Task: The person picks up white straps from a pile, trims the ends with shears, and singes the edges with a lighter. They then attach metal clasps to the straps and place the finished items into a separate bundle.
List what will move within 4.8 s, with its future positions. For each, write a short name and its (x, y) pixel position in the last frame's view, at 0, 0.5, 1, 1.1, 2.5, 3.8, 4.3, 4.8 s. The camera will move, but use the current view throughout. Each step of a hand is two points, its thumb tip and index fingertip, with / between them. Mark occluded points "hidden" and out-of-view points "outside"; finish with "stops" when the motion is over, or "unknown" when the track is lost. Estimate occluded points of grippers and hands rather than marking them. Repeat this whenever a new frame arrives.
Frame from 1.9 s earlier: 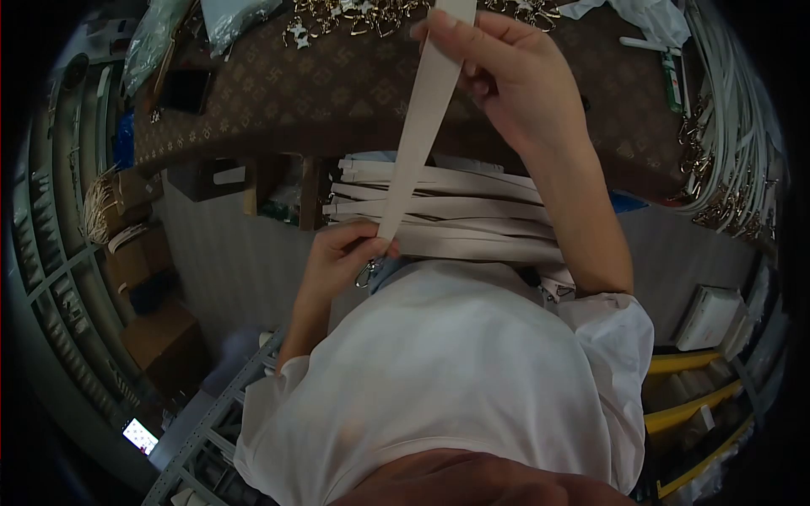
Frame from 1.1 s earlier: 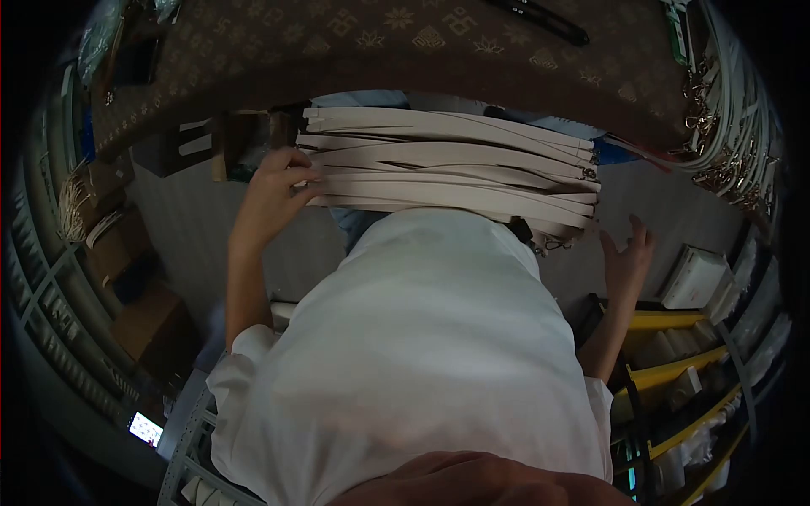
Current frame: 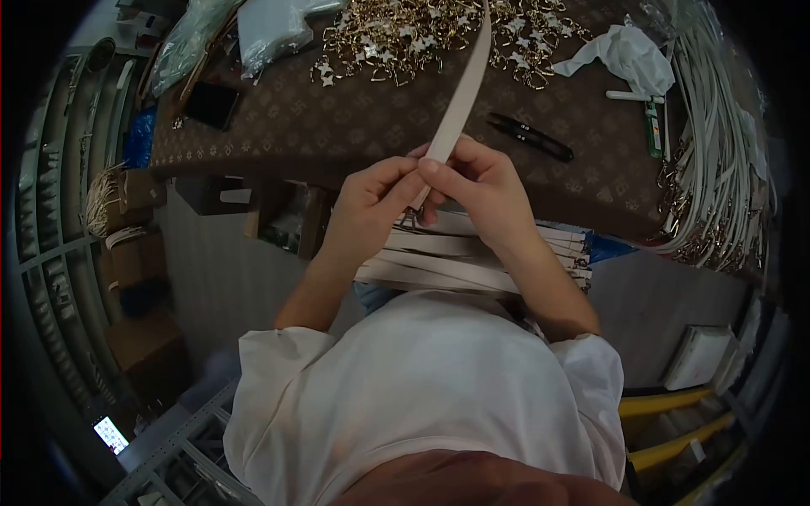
beige strap with clasps: (472, 76) (452, 90) (419, 109) (422, 112) (435, 129) (436, 132) (430, 135) (430, 136)
black thread snips: (532, 137) (532, 137) (528, 137) (534, 136) (446, 220) (476, 205) (451, 223) (451, 224)
left hand: (424, 181)/(438, 182) (391, 212)/(411, 209) (396, 205)/(405, 212) (395, 210)/(404, 215) (402, 226)/(411, 224) (402, 225)/(418, 214) (398, 231)/(413, 223) (399, 234)/(415, 221)
right hand: (437, 161)/(423, 156) (422, 165)/(420, 176) (530, 142)/(540, 131) (532, 145)/(541, 135) (444, 236)/(435, 201) (454, 221)/(456, 186) (443, 242)/(434, 208) (444, 234)/(437, 208)

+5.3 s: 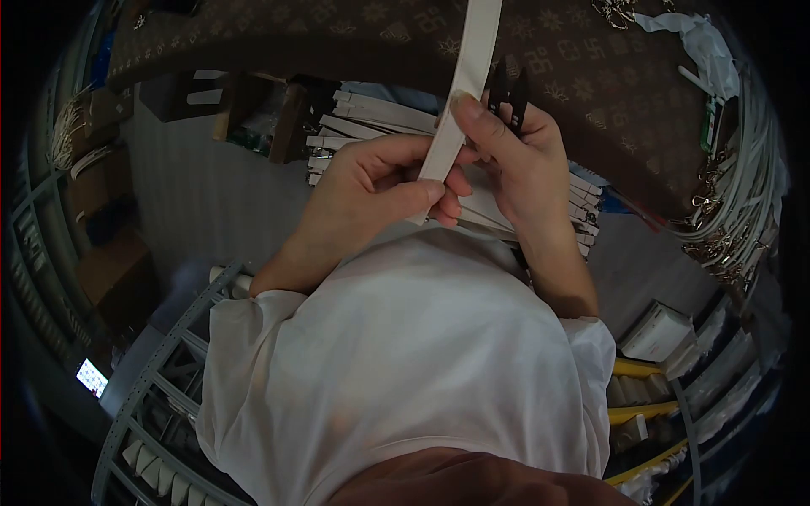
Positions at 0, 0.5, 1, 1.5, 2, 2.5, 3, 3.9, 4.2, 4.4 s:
beige strap with clasps: (478, 44) (465, 54) (487, 46) (469, 199) (469, 199) hidden hidden hidden hidden hidden
black thread snips: (508, 104) (531, 20) (731, 95) (592, 299) (663, 104) (672, 113) stops
left hand: (438, 190)/(466, 156) (398, 202)/(418, 193) (282, 147)/(281, 157) (344, 206)/(347, 176) (488, 190)/(504, 136) (625, 185)/(642, 164) (674, 135)/(681, 130) (668, 104)/(674, 107) stops
right hand: (468, 101)/(459, 119) (470, 17)/(467, 28) (721, 80)/(711, 69) (581, 296)/(577, 296) (689, 146)/(718, 141) unknown

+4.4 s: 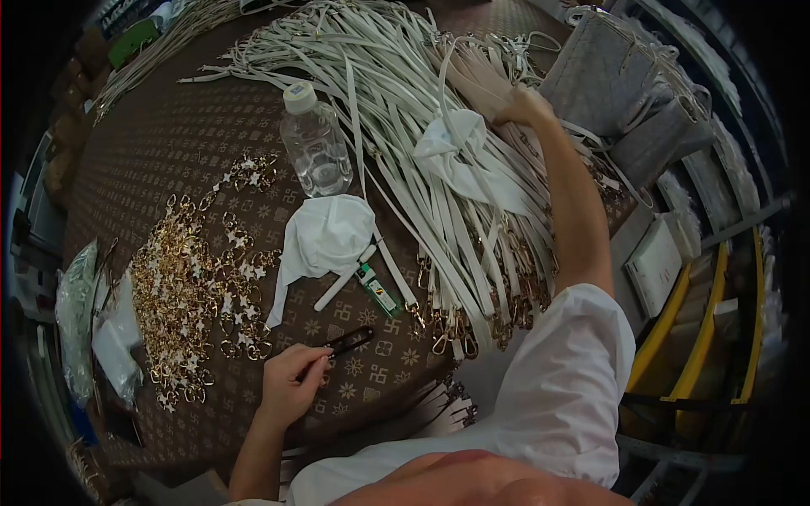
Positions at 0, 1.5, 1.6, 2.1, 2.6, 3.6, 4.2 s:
large bundle of beige straps: (504, 101) hidden hidden hidden (132, 306) (151, 301) (151, 301)
small bundle of beige straps: hidden hidden hidden hidden (259, 185) (527, 122) (555, 100)
left hand: (322, 362)/(329, 353) (323, 382)/(324, 372) (322, 386)/(323, 375) (327, 397)/(326, 387) (315, 440)/(311, 427) (227, 373)/(185, 334) (222, 368)/(186, 331)

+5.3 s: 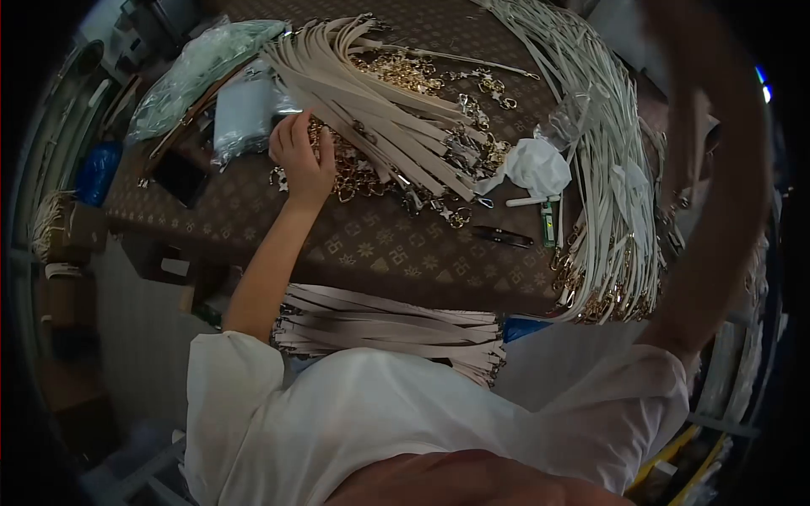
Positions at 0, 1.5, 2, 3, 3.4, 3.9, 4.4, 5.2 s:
beige strap with clasps: hidden (390, 230) (381, 235) (367, 277) (365, 314) (377, 313) (378, 306) (368, 331)
left hand: (329, 131)/(312, 110) (363, 316)/(378, 312) (364, 324)/(379, 322) (302, 335)/(316, 339) (350, 320)/(367, 321) (368, 315)/(384, 315) (377, 298)/(385, 308) (371, 329)/(375, 338)
right hand: outside (369, 304)/(365, 298) (371, 283)/(371, 288) (401, 238)/(391, 238) (406, 263)/(374, 269) (427, 273)/(392, 273) (410, 288)/(381, 287) (497, 245)/(500, 234)

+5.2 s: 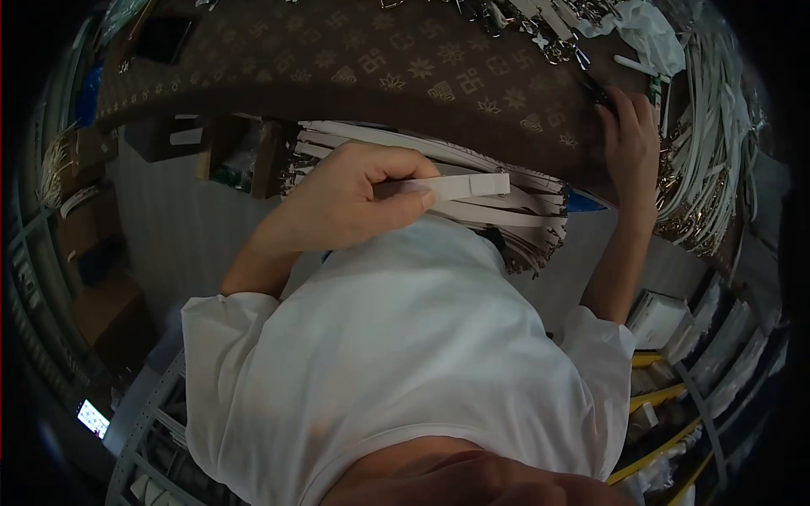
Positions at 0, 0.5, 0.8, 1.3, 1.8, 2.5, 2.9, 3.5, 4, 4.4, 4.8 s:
black thread snips: (599, 94) (581, 152) (485, 208) (482, 213) (484, 219) (496, 210) (522, 201) (539, 188) (535, 187) (650, 127) (496, 148)
beige strap with clasps: (424, 190) (416, 200) (404, 205) (406, 209) (408, 214) (427, 216) (414, 221) (439, 219) (445, 224) (425, 150) (424, 137)
left hand: (428, 188)/(432, 202) (426, 212)/(430, 214) (423, 225)/(427, 225) (427, 230)/(420, 229) (428, 236)/(424, 235) (437, 234)/(436, 238) (420, 225)/(445, 222) (430, 229)/(447, 232) (437, 236)/(446, 238) (423, 138)/(451, 132) (419, 116)/(433, 99)
right hand: (605, 105)/(612, 91) (570, 150)/(570, 126) (481, 228)/(471, 183) (478, 228)/(470, 188) (477, 231)/(471, 196) (468, 229)/(472, 194) (476, 223)/(483, 202) (511, 218)/(503, 207) (510, 220)/(500, 214) (634, 137)/(623, 106) (439, 162)/(467, 134)

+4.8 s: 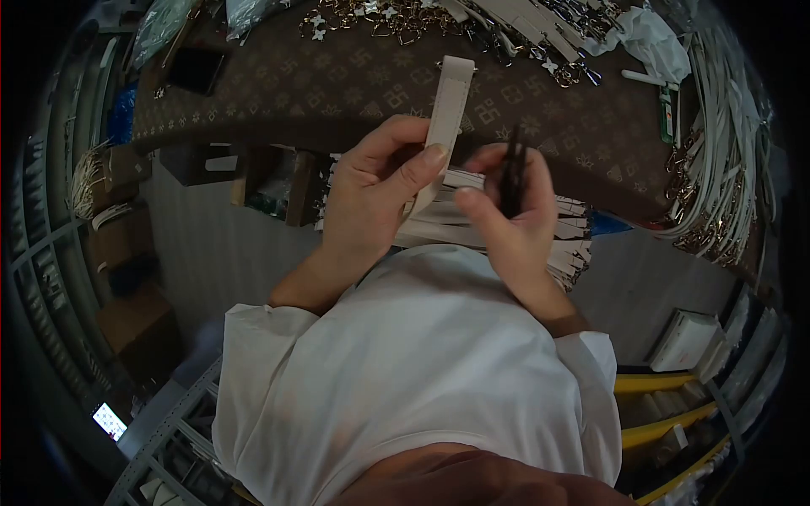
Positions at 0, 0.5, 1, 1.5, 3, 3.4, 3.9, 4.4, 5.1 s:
black thread snips: (513, 175) (530, 164) (499, 187) (494, 185) (628, 104) stops
beige strap with clasps: (433, 171) (476, 173) (466, 180) (464, 179) (506, 260) (462, 241) (462, 241) (462, 241) hidden
beige strap with clasps: hidden hidden hidden hidden hidden hidden (453, 12) (450, 80) (418, 106)
left hand: (437, 150)/(449, 133) (434, 149)/(444, 138) (435, 173)/(451, 164) (429, 174)/(446, 169) (366, 259)/(370, 256) (359, 244)/(356, 229) (440, 122)/(455, 122) (459, 175)/(468, 180) (411, 209)/(423, 207)
right hand: (458, 190)/(483, 164) (497, 188)/(508, 154) (487, 198)/(510, 155) (488, 197)/(507, 159) (659, 271)/(656, 266) (584, 157)/(591, 147) (498, 140)/(499, 154) (483, 196)/(477, 200) (416, 177)/(411, 184)

